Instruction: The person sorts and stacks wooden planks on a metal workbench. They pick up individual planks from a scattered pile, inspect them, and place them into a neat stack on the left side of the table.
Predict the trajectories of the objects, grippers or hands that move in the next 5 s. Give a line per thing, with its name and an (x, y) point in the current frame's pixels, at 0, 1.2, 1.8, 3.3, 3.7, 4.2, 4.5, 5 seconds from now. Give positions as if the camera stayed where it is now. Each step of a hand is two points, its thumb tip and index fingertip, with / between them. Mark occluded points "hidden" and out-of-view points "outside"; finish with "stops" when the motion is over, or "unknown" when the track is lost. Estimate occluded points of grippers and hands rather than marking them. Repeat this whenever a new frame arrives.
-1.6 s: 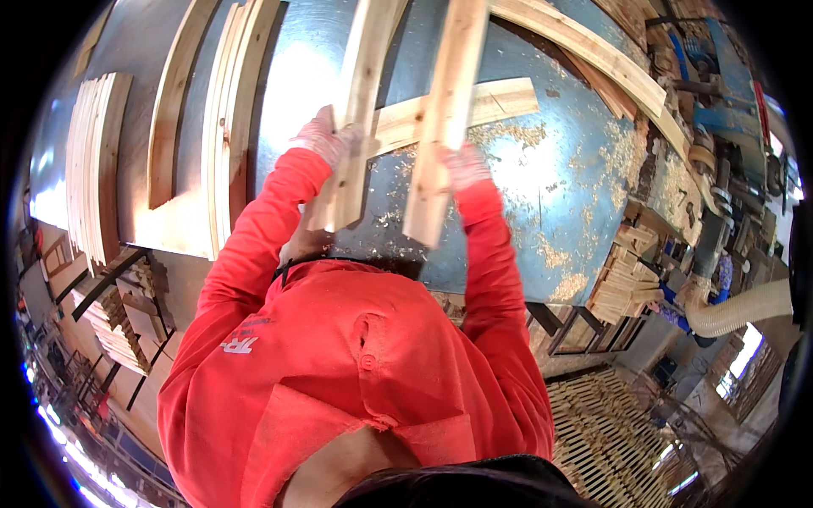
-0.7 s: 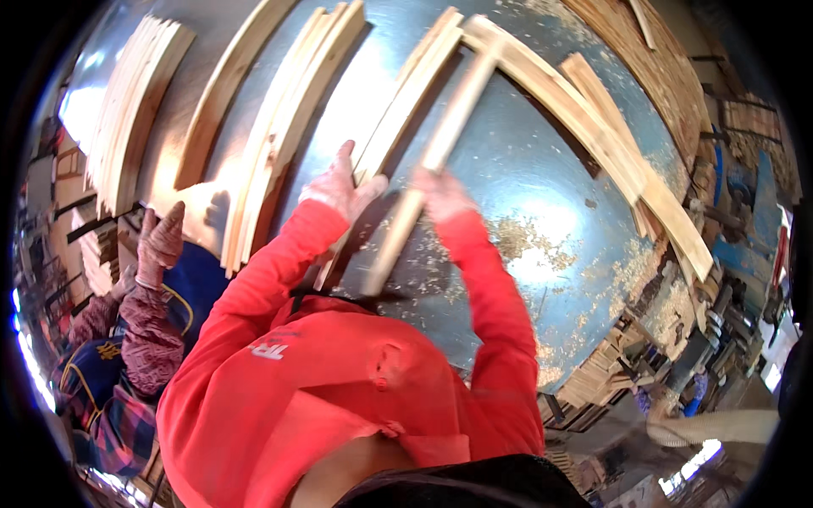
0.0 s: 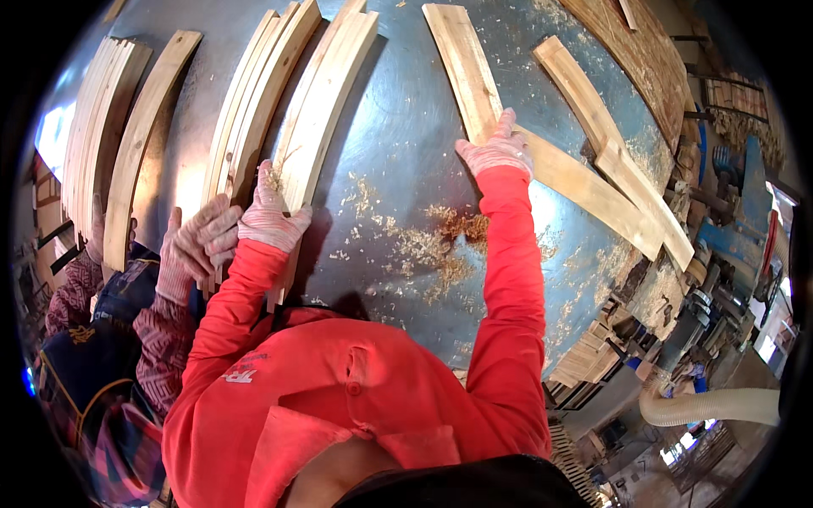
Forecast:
bundle of pale wooden planks: (315, 127) (286, 157) (285, 120) (161, 120) hidden hidden hidden hidden
pale wooden plank: (328, 121) (292, 162) hidden hidden hidden hidden hidden hidden
long wooden plank: (260, 108) (200, 114) (221, 119) stops
wide wooden plank: (470, 83) (474, 174) (504, 107) (397, 146) (383, 141) (401, 141) (404, 135) (402, 146)
pale wooden plank: (587, 190) (587, 190) hidden (447, 148) hidden hidden hidden hidden
grooved wooden plank: hidden hidden (629, 194) (629, 194) (588, 103) (436, 126) (412, 121) hidden
left hand: (305, 208)/(261, 161) (179, 198)/(168, 179) (265, 220)/(225, 178) (379, 201)/(375, 188) (383, 201)/(377, 181) (406, 195)/(391, 180) (411, 195)/(386, 180) (402, 191)/(390, 169)
right hand: (464, 145)/(516, 112) (459, 179)/(469, 116) (519, 160)/(544, 110) (426, 86)/(469, 97) (578, 138)/(604, 105) (547, 156)/(573, 107) (581, 158)/(602, 119) (573, 121)/(612, 87)

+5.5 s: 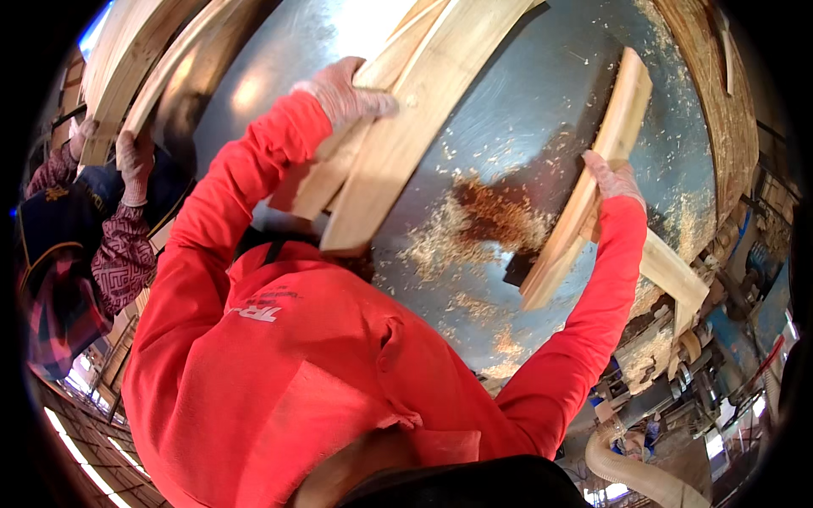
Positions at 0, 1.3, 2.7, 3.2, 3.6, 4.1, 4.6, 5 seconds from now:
wide wooden plank: (400, 89) (334, 93) (289, 61) stops
tan wooden plank: (594, 178) (440, 154) (438, 70) (445, 73) (461, 52) (457, 72) hidden hidden
pale wooden plank: hidden (585, 134) (561, 109) (471, 78) hidden hidden hidden hidden
pale wooden plank: hidden (686, 267) (686, 267) (666, 130) (558, 97) (508, 103) hidden hidden
orange-toned wooden plank: hidden hidden (685, 322) (685, 322) (685, 322) (625, 147) (604, 133) (605, 146)
left hand: (388, 106)/(368, 76) (310, 139)/(277, 78) (370, 154)/(369, 133) (379, 156)/(383, 134) (386, 149)/(397, 140) (395, 160)/(401, 142) outside unknown
right hand: (587, 155)/(614, 166) (464, 234)/(409, 170) (501, 121)/(540, 128) (620, 160)/(667, 154) (396, 191)/(463, 150) (566, 90)/(614, 150) (566, 103)/(612, 157) (572, 122)/(608, 172)

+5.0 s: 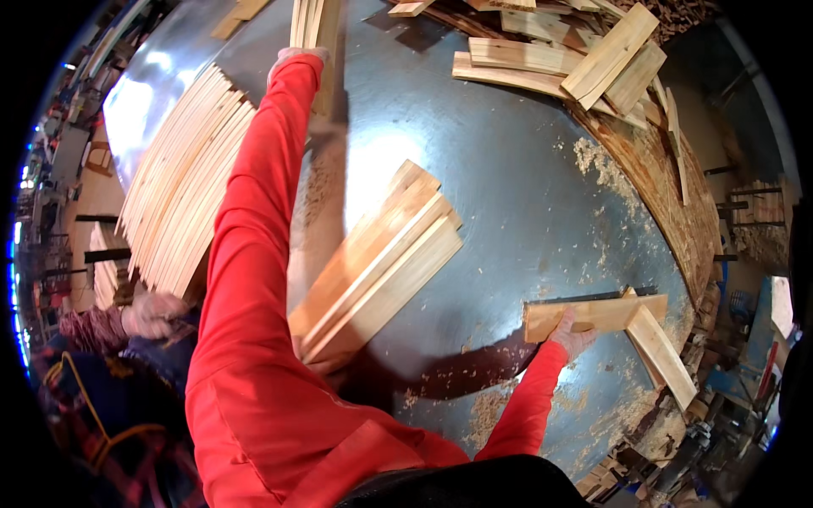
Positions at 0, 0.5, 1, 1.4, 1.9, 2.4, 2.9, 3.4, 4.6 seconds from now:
tan wooden plank: (315, 32) (349, 54) stops
orange-toned wooden plank: (594, 315) (587, 321) (526, 384) (551, 340) (549, 369) (510, 361) (509, 374) (500, 393) (345, 276)
knotty wooden plank: (663, 356) (663, 356) (540, 306) (468, 321) (474, 327) (462, 323) hidden hidden hidden
pale wooden plank: hidden hidden (671, 406) (671, 406) (660, 387) (560, 346) hidden hidden hidden
tan wooden plank: (652, 385) (652, 385) (652, 385) (652, 385) (652, 385) (647, 362) (559, 382) hidden hidden
grooved wooden plank: hidden hidden hidden hidden hidden hidden (654, 422) (654, 422) (599, 283)
left hand: (325, 58)/(303, 65) (472, 193)/(468, 177) (479, 363)/(480, 346) (479, 327)/(481, 325) (487, 327)/(477, 323) (486, 341)/(483, 324) (501, 334)/(487, 325) (493, 384)/(472, 334) (292, 333)/(268, 290)
right hand: (569, 308)/(599, 333) (550, 313)/(585, 332) (571, 354)/(596, 317) (535, 378)/(568, 341) (609, 338)/(625, 320) (619, 311)/(639, 335) (497, 394)/(540, 367) (428, 441)/(463, 405) (591, 296)/(624, 263)

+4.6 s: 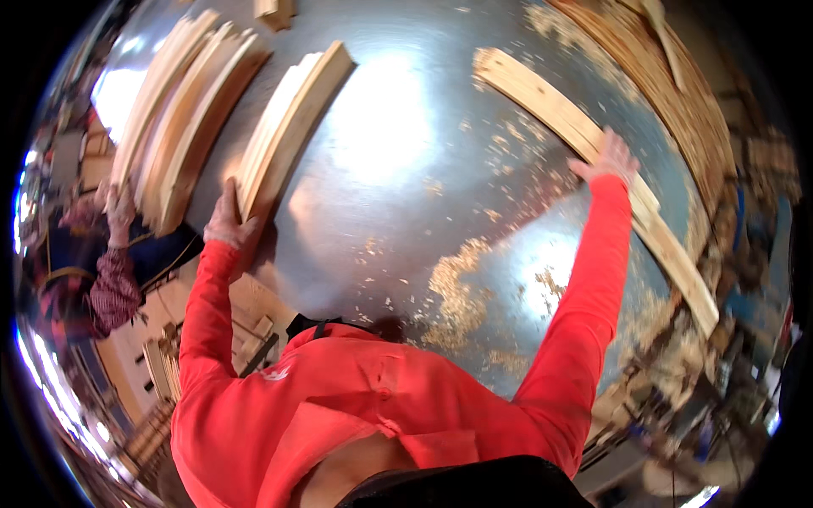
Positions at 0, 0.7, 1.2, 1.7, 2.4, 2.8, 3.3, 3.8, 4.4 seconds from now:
orange-toned wooden plank: (282, 133) (220, 131) (261, 134) stops
grooved wooden plank: (565, 121) (496, 166) (459, 219) (514, 215) (522, 193) (481, 192) (527, 205) (531, 188) (519, 164)
pale wooden plank: (680, 269) (680, 269) (626, 188) hidden hidden hidden hidden hidden hidden
knotty wooden plank: hidden (680, 278) (680, 278) (631, 191) (528, 202) hidden hidden hidden hidden
reddish wooden plank: hidden hidden hidden (692, 287) (692, 287) (569, 215) (499, 196) hidden hidden
pale wooden plank: hidden hidden hidden hidden hidden (679, 272) (658, 236) (498, 187) hidden
knotty wooden plank: hidden hidden hidden hidden hidden hidden hidden (696, 286) (666, 258)
left hand: (255, 219)/(229, 178) (235, 181)/(216, 154) (435, 229)/(433, 224) (470, 231)/(460, 217) (449, 235)/(431, 182) (438, 232)/(422, 185) (438, 245)/(416, 181) (418, 228)/(402, 160) (415, 226)/(393, 165)
right hand: (575, 164)/(608, 127) (499, 207)/(517, 202) (579, 237)/(615, 243) (610, 189)/(613, 192) (627, 218)/(619, 235) (583, 194)/(582, 199) (645, 224)/(645, 246) (478, 181)/(478, 184) (629, 226)/(627, 235)

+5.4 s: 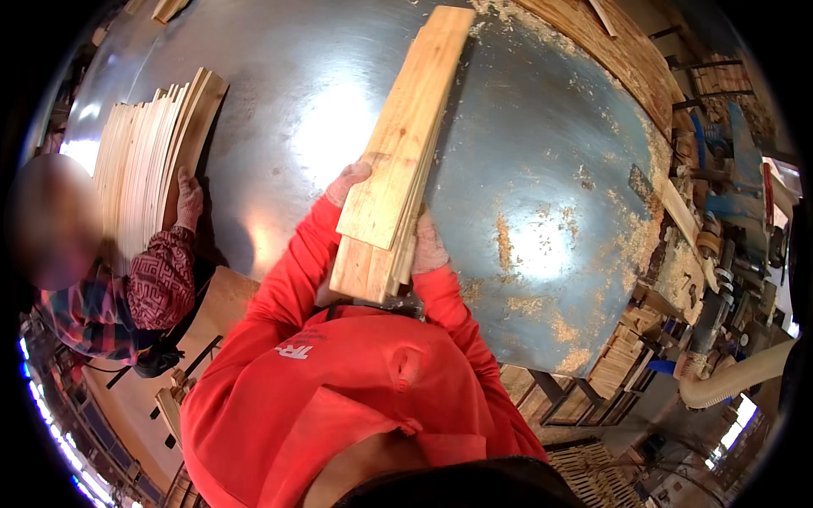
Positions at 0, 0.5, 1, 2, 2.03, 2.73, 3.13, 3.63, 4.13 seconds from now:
grooved wooden plank: (396, 159) (402, 182) (388, 193) (367, 156) (368, 154) (252, 133) (253, 165) stops
knotty wooden plank: (406, 127) (412, 187) (425, 197) hidden hidden hidden hidden hidden hidden
pale wooden plank: (682, 218) (682, 218) (682, 218) (682, 218) (682, 218) (534, 118) (529, 118) (516, 113) (521, 122)
knotty wooden plank: hidden hidden hidden (653, 189) (653, 189) (653, 189) (616, 143) (534, 147) (489, 130)
plain wooden plank: hidden hidden hidden hidden hidden hidden (694, 220) (694, 220) (611, 151)
left hand: (369, 169)/(390, 154) (390, 218)/(375, 188) (379, 221)/(368, 219) (364, 230)/(323, 181) (361, 228)/(318, 181) (310, 181)/(296, 123) (403, 194)/(406, 169) (394, 165)/(390, 156) (419, 196)/(411, 175)
right hand: (429, 215)/(408, 204) (407, 254)/(410, 231) (414, 255)/(443, 230) (376, 268)/(376, 250) (379, 263)/(377, 247) (531, 133)/(520, 113) (566, 159)/(585, 117) (478, 173)/(469, 170) (617, 143)/(614, 153)

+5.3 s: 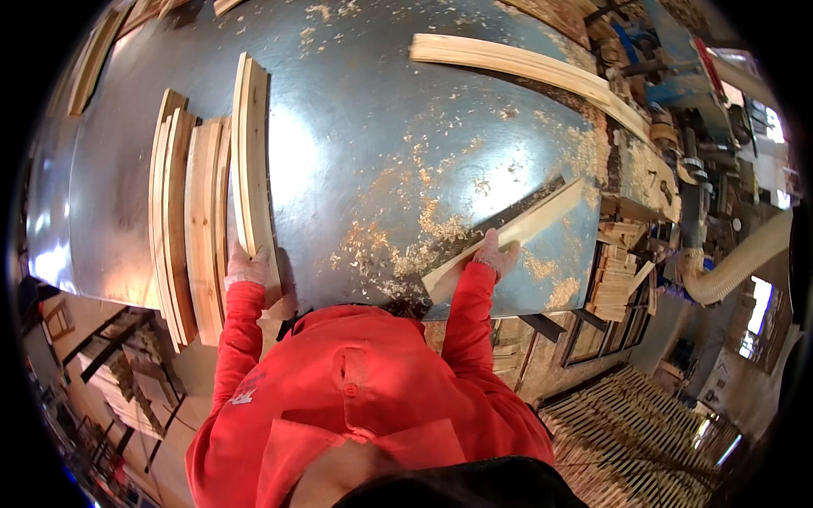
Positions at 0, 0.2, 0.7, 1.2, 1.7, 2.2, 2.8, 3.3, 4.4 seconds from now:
grooved wooden plank: (188, 216) (188, 216) (181, 227) (171, 230) (175, 194) (255, 83) (255, 83) (255, 83) hidden
pale wooden plank: (252, 178) (242, 187) (260, 189) (194, 219) hidden hidden hidden hidden hidden
plain wooden plank: (508, 239) (491, 236) (511, 241) stops
grooved wooden plank: (511, 60) (511, 60) (511, 60) (511, 60) (359, 48) (375, 105) (343, 114) (329, 122) (356, 116)
knotty wooden plank: hidden hidden (552, 73) (552, 73) (552, 73) (506, 60) (368, 109) hidden hidden
pale wooden plank: hidden hidden hidden hidden hidden (596, 70) (596, 70) (541, 71) hidden
pale wooden plank: hidden hidden hidden hidden hidden hidden hidden (638, 115) (563, 86)
left hand: (262, 250)/(240, 238) (262, 248)/(245, 236) (238, 269)/(199, 245) (164, 291)/(158, 282) (174, 245)/(132, 235) (332, 171)/(323, 144) (343, 170)/(333, 156) (318, 196)/(315, 176) (321, 206)/(317, 177)
right hand: (492, 227)/(512, 238) (455, 232)/(492, 224) (278, 219)/(301, 202) (196, 297)/(207, 239) (347, 59)/(354, 21) (433, 78)/(425, 36) (408, 80)/(434, 51) (494, 78)/(505, 77) (560, 87)/(553, 89)

